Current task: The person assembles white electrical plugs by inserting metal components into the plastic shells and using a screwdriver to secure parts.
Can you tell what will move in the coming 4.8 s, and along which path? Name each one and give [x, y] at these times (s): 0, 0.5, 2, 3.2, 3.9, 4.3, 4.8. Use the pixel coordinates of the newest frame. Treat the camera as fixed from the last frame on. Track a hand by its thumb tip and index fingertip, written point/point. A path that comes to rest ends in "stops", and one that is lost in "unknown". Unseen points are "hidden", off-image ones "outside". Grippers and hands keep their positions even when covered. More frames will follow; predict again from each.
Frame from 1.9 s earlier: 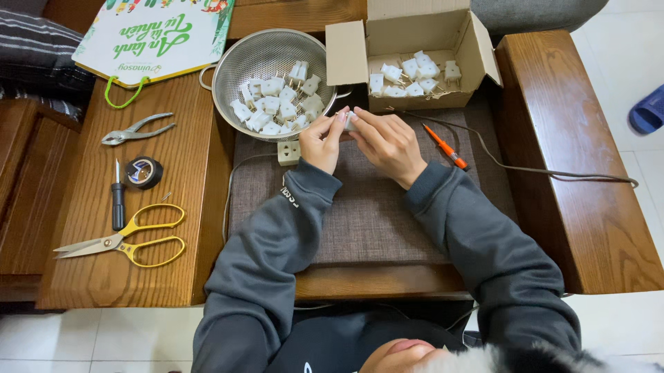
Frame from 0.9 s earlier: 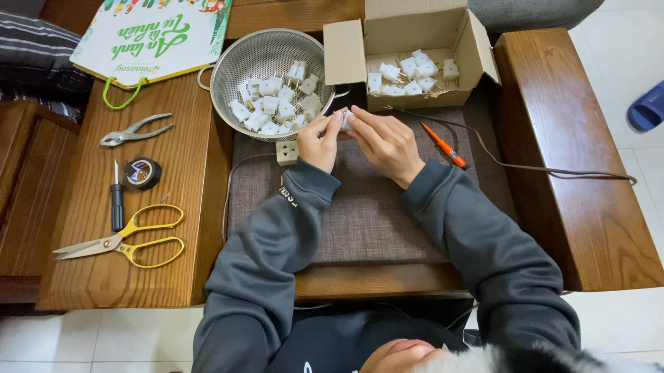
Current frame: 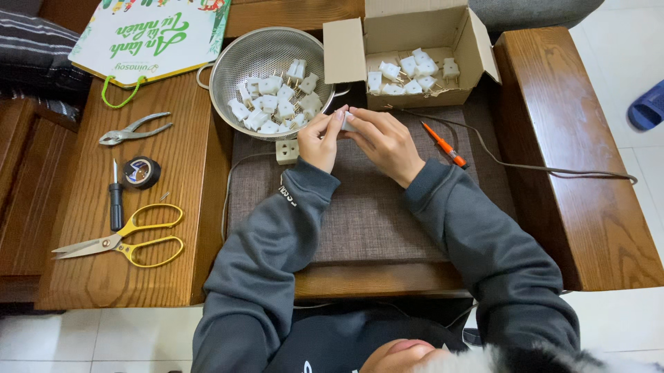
left hand: [342, 112]/[346, 107] [345, 112]/[347, 104] [356, 119]/[347, 98] [345, 116]/[337, 98] [357, 124]/[349, 107] [358, 123]/[353, 107] [352, 119]/[348, 105]
right hand: [348, 128]/[346, 115] [352, 126]/[351, 112] [370, 113]/[364, 108] [360, 151]/[365, 146] [360, 122]/[364, 119] [362, 120]/[363, 120] [362, 122]/[358, 121]

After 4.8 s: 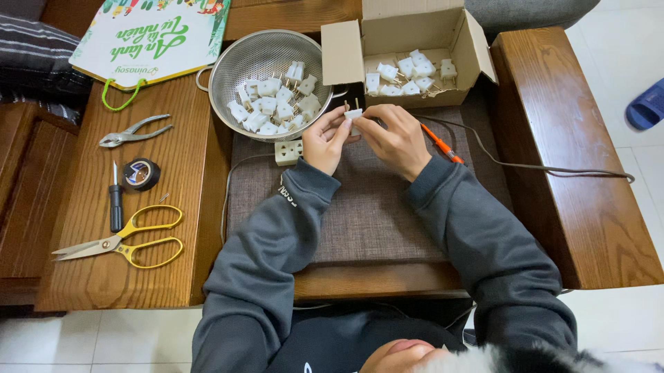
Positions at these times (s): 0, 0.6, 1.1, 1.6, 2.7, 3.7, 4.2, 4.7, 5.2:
left hand: [350, 120]/[346, 106] [352, 122]/[350, 105] [359, 125]/[360, 113] [363, 131]/[359, 126] [341, 113]/[343, 111] [353, 119]/[355, 117] [353, 117]/[356, 115] [348, 116]/[350, 114] [352, 119]/[355, 116]
right hand: [360, 123]/[356, 121] [366, 115]/[366, 97] [363, 118]/[361, 109] [366, 114]/[360, 108] [372, 121]/[372, 119] [367, 115]/[366, 116] [368, 113]/[368, 112] [372, 110]/[368, 110] [367, 116]/[364, 114]

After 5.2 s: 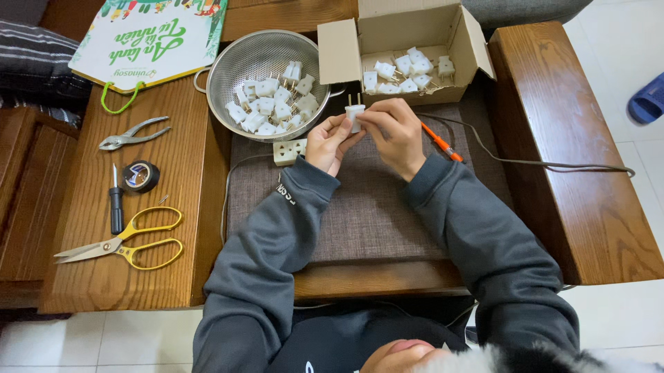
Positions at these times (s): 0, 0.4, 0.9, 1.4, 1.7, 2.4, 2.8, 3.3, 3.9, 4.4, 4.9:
white two-pin electrical plug: [355, 116] [347, 111] [333, 105] [328, 103] [326, 102] [326, 102] [328, 102] [331, 103] [334, 105] [332, 104] [328, 101]
orange screwdriver: [441, 142] [441, 142] [420, 132] [405, 125] [396, 132] [397, 84] [396, 85] [386, 100] [383, 104] [380, 107] [378, 104]
left hand: [348, 118]/[352, 115] [344, 114]/[345, 110] [330, 110]/[331, 105] [325, 107]/[326, 101] [322, 107]/[324, 101] [324, 107]/[324, 102] [324, 107]/[325, 102] [326, 109]/[327, 103] stops
right hand: [363, 114]/[359, 113] [356, 124]/[349, 111] [418, 130]/[423, 124] [399, 127]/[410, 120] [392, 136]/[403, 126] [400, 89]/[397, 75] [407, 83]/[406, 76] [401, 92]/[402, 92] [394, 96]/[396, 97] [388, 101]/[391, 101] [388, 103]/[395, 96]

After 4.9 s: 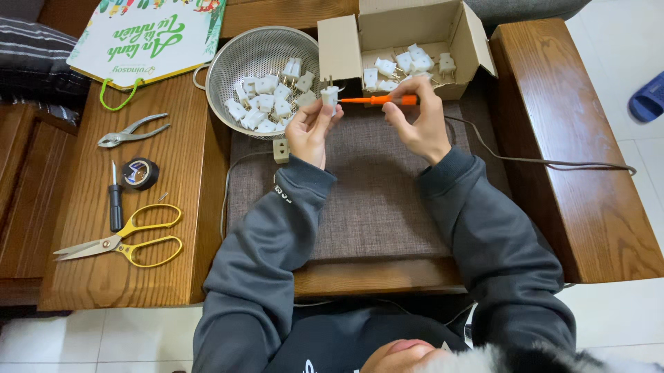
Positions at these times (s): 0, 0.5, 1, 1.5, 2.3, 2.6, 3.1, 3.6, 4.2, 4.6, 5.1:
right hand: [389, 100]/[396, 92] [395, 91]/[391, 94] [389, 100]/[391, 93] [390, 96]/[391, 89] [386, 98]/[386, 92] [385, 102]/[390, 91] [381, 106]/[383, 94] [381, 101]/[383, 100] [379, 104]/[381, 93] [377, 108]/[376, 101] [382, 106]/[379, 105]

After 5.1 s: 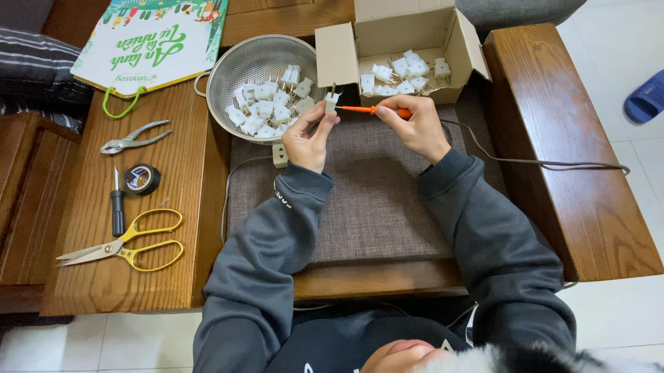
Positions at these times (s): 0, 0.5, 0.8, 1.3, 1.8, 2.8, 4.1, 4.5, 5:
white two-pin electrical plug: [331, 103] [332, 102] [330, 102] [328, 101] [337, 106] [355, 117] [357, 121] [357, 121] [350, 119]
orange screwdriver: [375, 110] [374, 111] [371, 113] [369, 116] [356, 122] [329, 134] stops
left hand: [337, 113]/[326, 103] [335, 114]/[324, 104] [335, 113]/[325, 105] [329, 112]/[320, 102] [334, 114]/[330, 102] [351, 124]/[349, 112] [351, 128]/[352, 110] [352, 130]/[351, 112] [346, 124]/[342, 109]
right hand: [378, 110]/[375, 109] [377, 110]/[374, 110] [374, 112]/[369, 113] [376, 122]/[370, 102] [361, 132]/[353, 119] [365, 123]/[363, 106] [364, 124]/[361, 111] [364, 125]/[361, 111] [384, 121]/[378, 133]

